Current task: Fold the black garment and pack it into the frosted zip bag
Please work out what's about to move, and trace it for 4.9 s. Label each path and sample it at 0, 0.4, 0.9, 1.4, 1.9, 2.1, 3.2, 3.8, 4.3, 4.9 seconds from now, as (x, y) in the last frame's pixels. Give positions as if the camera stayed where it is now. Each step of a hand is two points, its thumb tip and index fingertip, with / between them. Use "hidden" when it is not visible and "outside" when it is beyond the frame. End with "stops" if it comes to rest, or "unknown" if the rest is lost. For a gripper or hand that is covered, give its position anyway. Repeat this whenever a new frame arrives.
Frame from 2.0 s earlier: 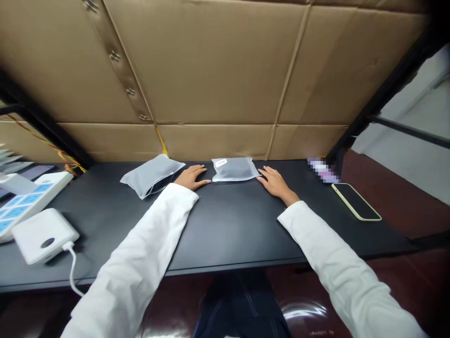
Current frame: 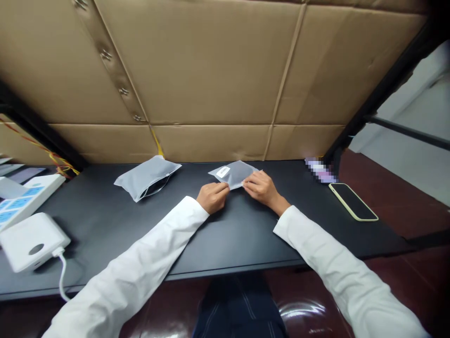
frosted zip bag with white label: (235, 174) (236, 172) (237, 171) (229, 176) (222, 179) (222, 177) (223, 181) (215, 173) (204, 170) (204, 170)
black garment: hidden hidden hidden (234, 185) (228, 191) (229, 190) hidden (243, 188) (225, 201) (233, 197)
left hand: (226, 192)/(231, 194) (221, 185)/(226, 185) (222, 183)/(226, 185) (224, 183)/(222, 186) (224, 184)/(224, 186) (226, 185)/(226, 186) (226, 202)/(233, 191) (206, 186)/(211, 178) (209, 174)/(218, 186) (210, 218)/(213, 199)
right hand: (245, 186)/(245, 190) (261, 173)/(258, 175) (265, 172)/(260, 172) (254, 181)/(249, 177) (232, 194)/(226, 186) (234, 189)/(229, 184) unknown

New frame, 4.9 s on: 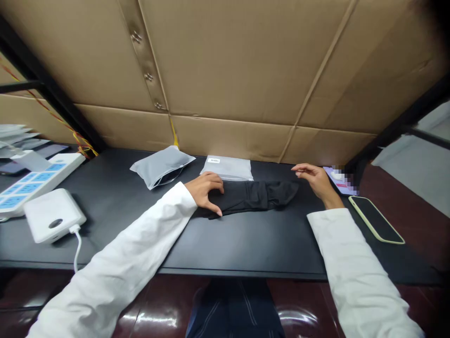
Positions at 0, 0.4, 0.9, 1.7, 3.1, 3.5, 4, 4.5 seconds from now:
black garment: (246, 196) (245, 192) (235, 219) (236, 226) (246, 227) (251, 227) (257, 235) (258, 239)
left hand: (221, 216)/(225, 196) (208, 199)/(223, 190) (212, 195)/(212, 194) (195, 243)/(219, 234) (220, 226)/(238, 227) (231, 253)/(257, 227) (245, 236)/(256, 224) (247, 239)/(252, 233)
right hand: (296, 174)/(293, 171) (283, 207)/(272, 192) (275, 191)/(271, 191) (278, 220)/(276, 215) (259, 197)/(258, 186) (263, 183)/(260, 183) (265, 210)/(247, 211) (254, 212)/(246, 210)

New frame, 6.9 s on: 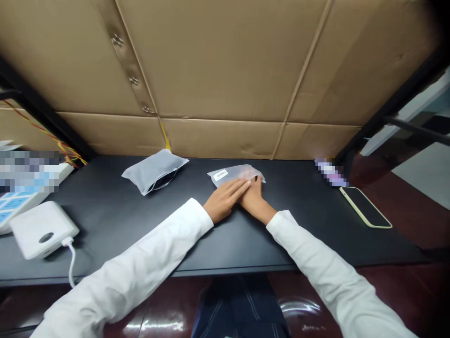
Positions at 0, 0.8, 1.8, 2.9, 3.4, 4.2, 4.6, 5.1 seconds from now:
left hand: (230, 196)/(251, 183) (225, 191)/(222, 192) (238, 199)/(236, 199) (214, 187)/(212, 173) (214, 187)/(212, 173) (216, 187)/(219, 176) (219, 187)/(222, 189) (223, 190)/(223, 195)

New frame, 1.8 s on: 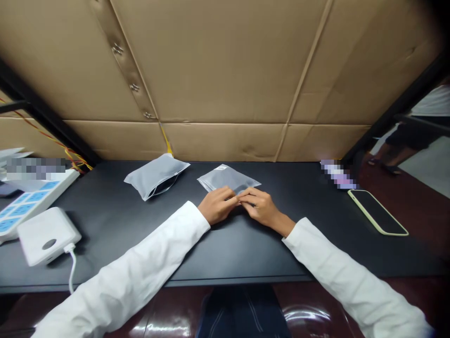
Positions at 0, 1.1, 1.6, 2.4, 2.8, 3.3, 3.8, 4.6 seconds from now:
frosted zip bag with white label: (229, 181) (237, 174) stops
left hand: (240, 204)/(238, 204) (215, 191)/(213, 177) (215, 191)/(214, 177) (217, 192)/(220, 180) (220, 191)/(223, 194) (224, 195)/(225, 200) (224, 197)/(225, 204) (218, 186)/(217, 192)
right hand: (242, 200)/(235, 204) (266, 181)/(264, 174) unknown

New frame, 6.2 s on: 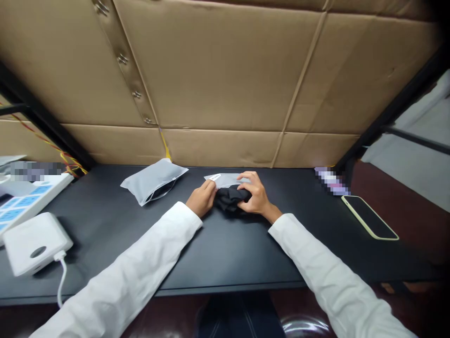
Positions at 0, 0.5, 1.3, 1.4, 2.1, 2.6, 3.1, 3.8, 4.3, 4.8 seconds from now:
black garment: (231, 198) (243, 188) (223, 216) (228, 208) (236, 209) (237, 215) (236, 224) (241, 211) (227, 213) (245, 209)
left hand: (217, 189)/(217, 192) (219, 190)/(215, 189) (210, 214)/(217, 202) (208, 205)/(211, 195) (196, 221)/(201, 217) (205, 181)/(198, 176) (197, 238)/(213, 227) (213, 218)/(215, 202) unknown
right hand: (239, 198)/(237, 192) (248, 182)/(247, 176) (257, 194)/(246, 177) (268, 190)/(259, 171) (272, 213)/(273, 214) (268, 189)/(268, 191) (278, 228)/(275, 225) (277, 192)/(280, 182) (243, 214)/(238, 203) (254, 191)/(251, 195)

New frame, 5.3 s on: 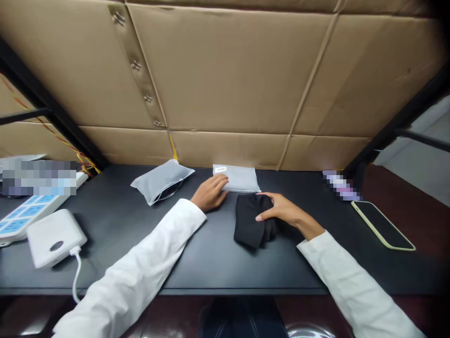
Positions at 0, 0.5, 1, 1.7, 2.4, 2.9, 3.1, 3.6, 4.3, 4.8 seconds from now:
frosted zip bag with white label: (236, 178) (236, 179) (246, 180) (239, 182) (237, 184) (239, 183) (236, 181) (245, 183) (243, 176) (243, 176)
black garment: (253, 220) (252, 203) (244, 202) (242, 195) hidden hidden hidden hidden hidden hidden
left hand: (228, 195)/(232, 187) (235, 198)/(241, 197) (235, 198)/(249, 186) (235, 195)/(238, 193) (219, 190)/(225, 193) (246, 207)/(243, 204) (243, 199)/(242, 201) (230, 187)/(229, 190) (218, 188)/(215, 178) (214, 189)/(211, 177)
right hand: (258, 218)/(255, 198) (265, 210)/(260, 201) (254, 204)/(244, 200) (248, 193)/(251, 182) (247, 205)/(237, 204) (248, 199)/(244, 202) (248, 197)/(243, 201) (257, 189)/(254, 190) (272, 186)/(272, 177) (277, 188)/(278, 179)

